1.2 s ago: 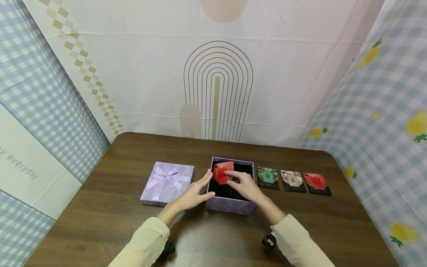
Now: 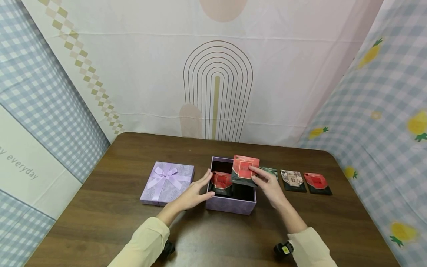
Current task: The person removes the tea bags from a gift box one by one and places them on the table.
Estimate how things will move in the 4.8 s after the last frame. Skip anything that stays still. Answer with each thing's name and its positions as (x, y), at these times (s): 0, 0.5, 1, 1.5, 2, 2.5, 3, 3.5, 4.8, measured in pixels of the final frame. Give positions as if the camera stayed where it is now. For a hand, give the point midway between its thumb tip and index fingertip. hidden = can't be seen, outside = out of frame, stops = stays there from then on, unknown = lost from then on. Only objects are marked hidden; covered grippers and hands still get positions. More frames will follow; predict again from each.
red and black tea bag: (245, 171) (257, 172) (264, 176) (273, 181) (274, 195) (272, 199) (272, 200) (269, 201) (268, 199)
right hand: (252, 172) (263, 173) (270, 177) (279, 182) (281, 195) (278, 201) (276, 202) (276, 204) (269, 179)

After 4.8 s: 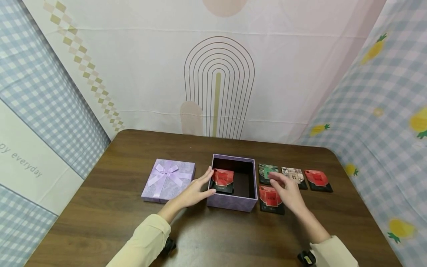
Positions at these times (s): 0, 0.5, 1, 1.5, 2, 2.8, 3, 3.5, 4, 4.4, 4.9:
right hand: (271, 177) (259, 174) (249, 173) (236, 171) (229, 170) (227, 186) (226, 185) (226, 185) (226, 183) (227, 177) (223, 177)

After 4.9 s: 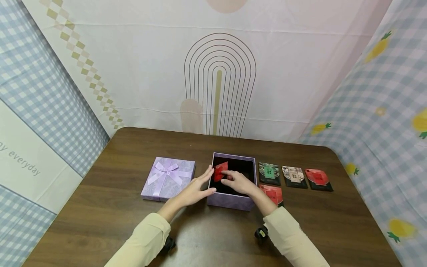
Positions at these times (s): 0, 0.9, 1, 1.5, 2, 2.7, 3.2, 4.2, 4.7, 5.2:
red and black tea bag: (221, 174) (232, 166) (235, 166) (250, 167) (266, 170) (281, 177) (284, 181) (296, 191) (301, 200) (301, 201)
right hand: (223, 176) (239, 168) (242, 167) (259, 168) (273, 170) (288, 177) (293, 182) (306, 192) (308, 200) (310, 203)

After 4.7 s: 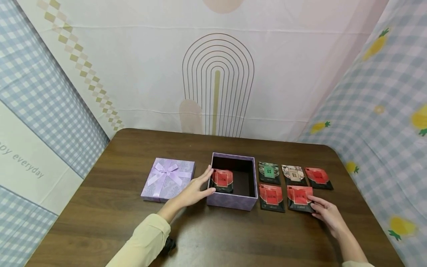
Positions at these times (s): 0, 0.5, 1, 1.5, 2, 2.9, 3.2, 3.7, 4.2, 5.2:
right hand: (308, 199) (310, 202) (313, 203) (313, 204) (312, 201) (289, 185) (282, 180) (275, 177) (267, 175) (257, 170)

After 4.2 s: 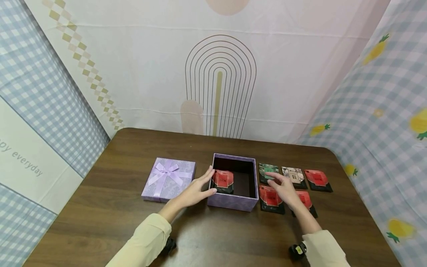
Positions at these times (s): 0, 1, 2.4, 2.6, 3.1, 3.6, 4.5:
right hand: (268, 176) (258, 171) (232, 169) (231, 173) (229, 183) (227, 185) (222, 181)

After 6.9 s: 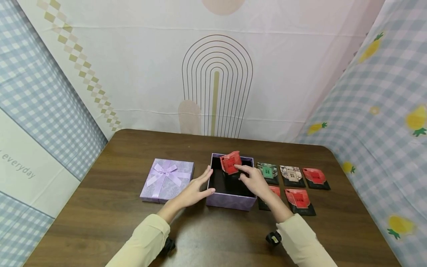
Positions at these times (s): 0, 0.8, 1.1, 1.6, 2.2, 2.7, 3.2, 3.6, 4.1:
red and black tea bag: (232, 165) (245, 164) (252, 163) (262, 166) (269, 168) (278, 169) (284, 173) (291, 176) (299, 181)
right hand: (239, 170) (253, 167) (259, 167) (269, 170) (277, 173) (285, 174) (290, 177) (297, 180) (305, 184)

